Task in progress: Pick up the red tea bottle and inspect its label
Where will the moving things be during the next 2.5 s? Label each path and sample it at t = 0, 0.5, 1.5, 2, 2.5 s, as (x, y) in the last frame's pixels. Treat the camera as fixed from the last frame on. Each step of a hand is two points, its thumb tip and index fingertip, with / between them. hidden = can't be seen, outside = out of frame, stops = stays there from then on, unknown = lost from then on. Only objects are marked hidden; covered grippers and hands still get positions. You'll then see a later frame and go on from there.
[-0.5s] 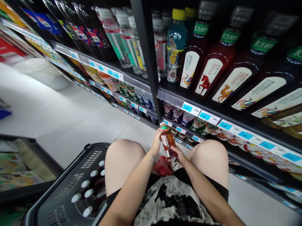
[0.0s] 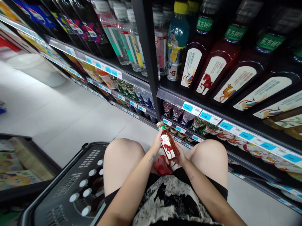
red tea bottle with horse label: (168, 144) (168, 144) (167, 143) (165, 143) (170, 151)
right hand: (174, 142)/(162, 151) (173, 142)/(162, 152) (173, 141)/(161, 151) (171, 141)/(163, 146) (175, 143)/(165, 146)

